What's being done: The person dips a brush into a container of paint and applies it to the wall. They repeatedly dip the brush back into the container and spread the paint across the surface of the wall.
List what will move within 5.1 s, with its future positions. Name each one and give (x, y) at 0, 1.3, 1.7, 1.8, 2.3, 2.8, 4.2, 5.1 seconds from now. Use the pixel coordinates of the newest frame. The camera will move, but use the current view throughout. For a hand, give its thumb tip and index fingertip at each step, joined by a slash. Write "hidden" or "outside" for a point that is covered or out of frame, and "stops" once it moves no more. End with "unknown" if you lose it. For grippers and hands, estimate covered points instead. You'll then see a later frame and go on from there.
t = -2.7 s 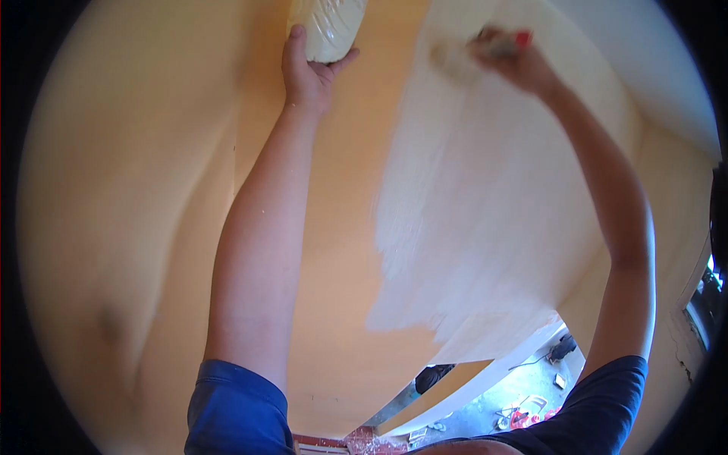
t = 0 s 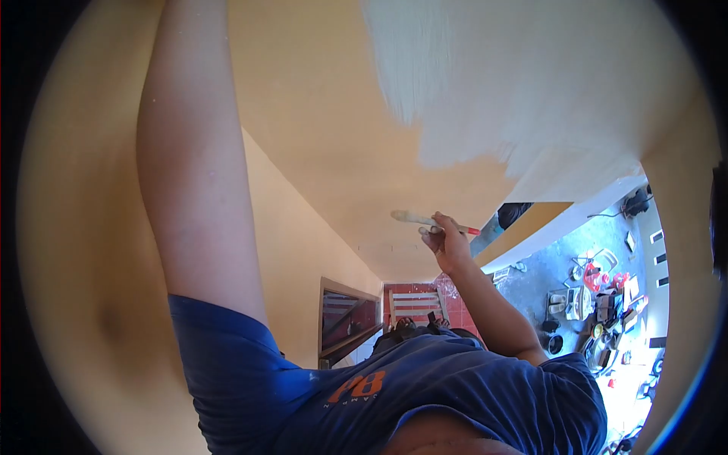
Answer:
paintbrush with red-tipped handle: hidden hidden hidden hidden (413, 220) (426, 188) (400, 160) (405, 157)
clear plastic paint container: hidden hidden hidden hidden hidden (238, 205) (296, 309) (290, 319)

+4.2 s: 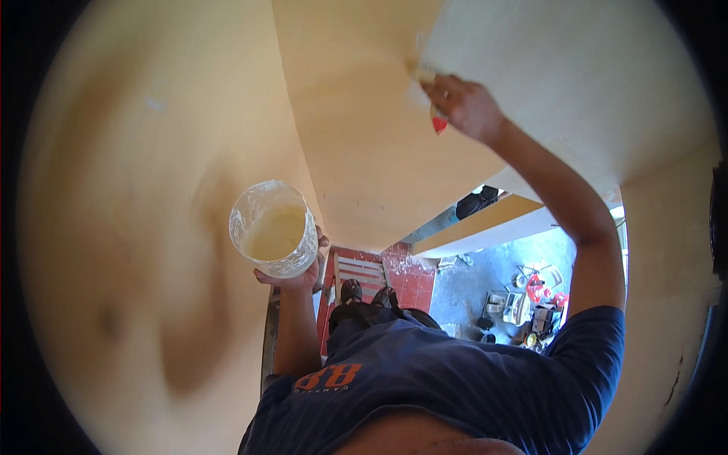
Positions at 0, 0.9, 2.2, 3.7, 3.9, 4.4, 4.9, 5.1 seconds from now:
clear plastic paint container: (274, 230) (264, 241) (277, 230) (283, 220) (293, 215) (295, 233) (287, 242) (292, 243)
left hand: (246, 275)/(282, 208) (237, 277)/(274, 216) (239, 270)/(267, 213) (249, 228)/(269, 160) (261, 229)/(281, 163) (262, 249)/(275, 183) (247, 249)/(257, 181) (258, 256)/(270, 186)
right hand: (441, 107)/(426, 87) (438, 121)/(430, 106) unknown

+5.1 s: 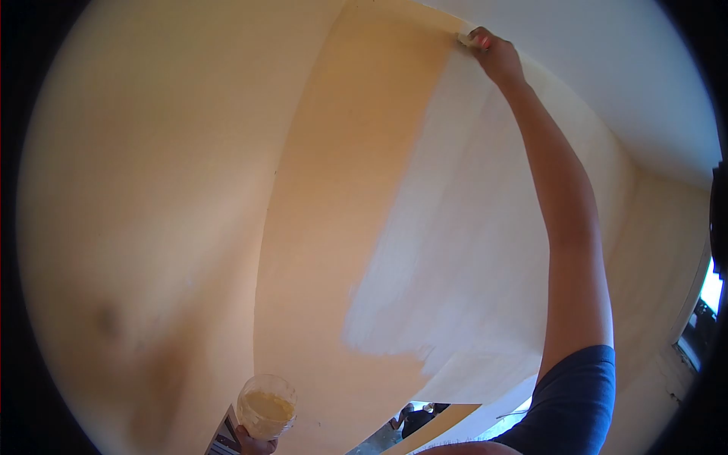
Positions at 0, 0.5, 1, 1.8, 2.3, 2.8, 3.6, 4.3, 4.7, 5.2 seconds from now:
paintbrush with red-tipped handle: (471, 42) (452, 123) (413, 221) (423, 241) (433, 228) (436, 245) (360, 339) (361, 401) (366, 428) (377, 364)
clear plastic paint container: (267, 407) (274, 408) (272, 420) (268, 422) (293, 442) (278, 439) (255, 433) (249, 430) (265, 393) (258, 368)
left hand: (242, 406)/(258, 370) (238, 408)/(257, 373) (230, 405)/(248, 370) (231, 417)/(250, 385) outside/(273, 419) (238, 450)/(261, 418) (225, 441)/(252, 415) (217, 438)/(252, 415) (241, 401)/(285, 385) (243, 376)/(283, 356)
right hand: (470, 50)/(469, 42) (451, 129)/(451, 118) (428, 218)/(415, 204) (438, 234)/(423, 225) (441, 238)/(435, 225) (433, 244)/(430, 231) (367, 349)/(363, 343) (355, 402)/(358, 396) (367, 421)/(366, 424) (371, 358)/(381, 360)

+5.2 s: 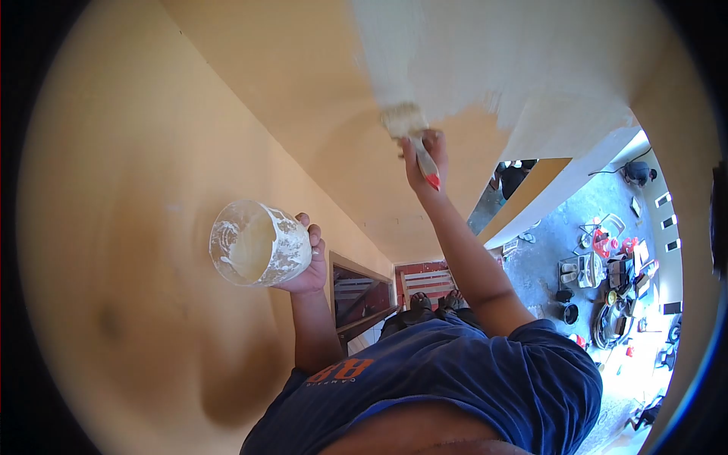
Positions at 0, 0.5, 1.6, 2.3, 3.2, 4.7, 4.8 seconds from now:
paintbrush with red-tipped handle: (415, 142) (408, 172) outside outside outside hidden hidden
clear plastic paint container: (259, 243) (223, 244) (236, 249) (250, 244) (276, 223) (272, 212) (275, 210)
left hand: (252, 265)/(279, 208) (218, 266)/(239, 211) (225, 267)/(246, 218) (223, 268)/(241, 220) (240, 246)/(274, 199) (235, 234)/(270, 196) (236, 235)/(272, 195)
right hand: (404, 139)/(418, 135) (399, 164)/(406, 163) outside outside outside unknown

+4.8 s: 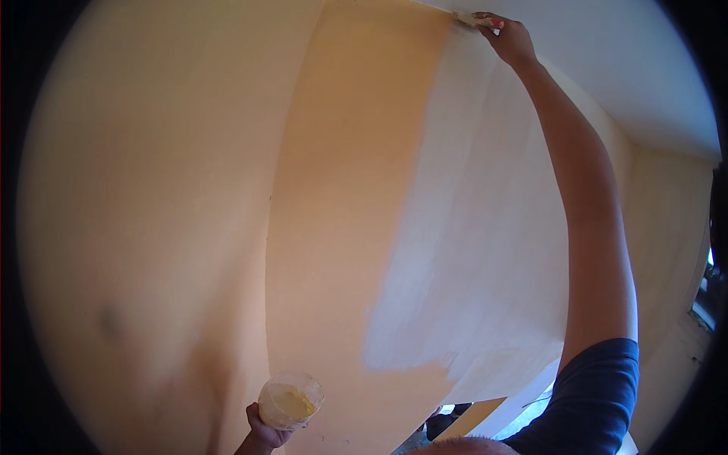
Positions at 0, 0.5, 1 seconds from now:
paintbrush with red-tipped handle: (477, 20) (466, 35) (441, 95)
clear plastic paint container: (291, 400) (290, 403) (279, 391)
left hand: (250, 400)/(289, 388) (251, 401)/(289, 389) (238, 389)/(276, 378)
right hand: (479, 32)/(476, 21) (472, 46)/(467, 35) (451, 108)/(446, 95)

